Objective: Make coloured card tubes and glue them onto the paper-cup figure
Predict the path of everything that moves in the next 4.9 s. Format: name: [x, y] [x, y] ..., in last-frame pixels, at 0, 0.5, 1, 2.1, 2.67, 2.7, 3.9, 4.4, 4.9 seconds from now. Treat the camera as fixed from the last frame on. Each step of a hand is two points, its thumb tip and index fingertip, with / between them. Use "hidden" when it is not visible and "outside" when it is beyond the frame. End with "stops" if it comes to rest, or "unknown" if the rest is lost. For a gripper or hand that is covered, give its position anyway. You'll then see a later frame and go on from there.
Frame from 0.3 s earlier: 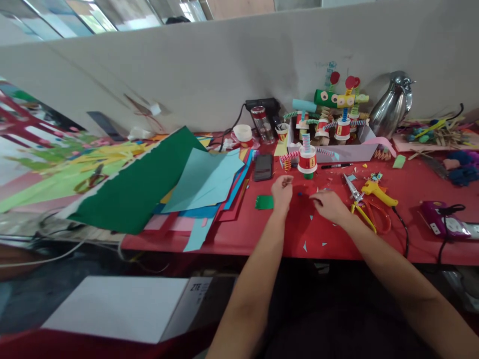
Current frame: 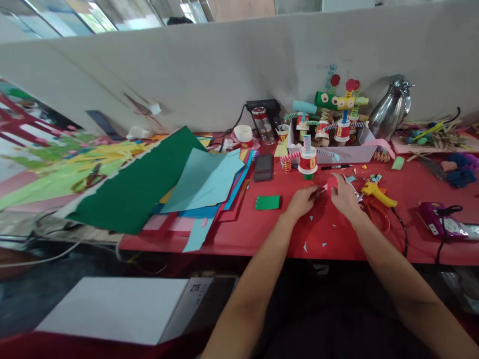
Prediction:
small red card piece: [332, 182] [332, 180] [335, 182] [313, 197] [306, 202] [306, 203] [333, 219] [316, 271] [344, 243]
bunch of small paper scraps: [322, 189] [325, 194] [322, 192] [311, 202] [306, 208] [306, 209] hidden hidden hidden
left hand: [315, 194]/[323, 189] [327, 197]/[329, 186] [309, 210]/[313, 206] [317, 268]/[317, 275] [308, 264]/[317, 259] [308, 263]/[317, 259] [318, 256]/[323, 251] unknown
right hand: [333, 188]/[331, 173] [331, 182]/[329, 172] [338, 178]/[336, 176] [321, 196]/[312, 194] [311, 201]/[305, 203] [311, 201]/[305, 202] [340, 222]/[329, 216] [333, 274]/[314, 268] [337, 243]/[329, 233]

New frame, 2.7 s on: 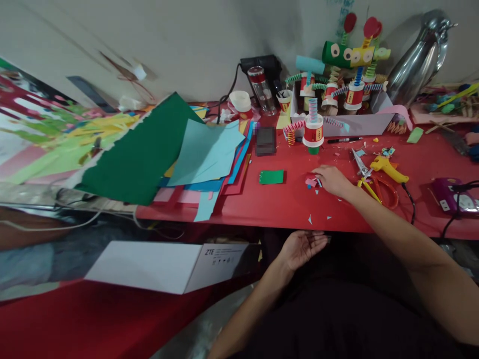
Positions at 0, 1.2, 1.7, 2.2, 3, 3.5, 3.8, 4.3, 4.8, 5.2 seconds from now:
small green card rectangle: [272, 177] [272, 177] [272, 177] [272, 177] [272, 177] [278, 174] [283, 174] [294, 167] [314, 175] [315, 175]
small red card piece: [311, 177] [339, 194] [320, 241] [350, 217] [320, 195] [323, 198] [324, 198] [317, 177] hidden hidden
left hand: [312, 234]/[321, 230] [322, 228]/[326, 223] unknown
right hand: [316, 175]/[309, 177] [346, 197]/[335, 191] [336, 244]/[318, 238] [343, 217]/[335, 207] [329, 196]/[325, 188] [330, 197]/[325, 191] [327, 192]/[320, 191] [323, 169]/[318, 172] stops

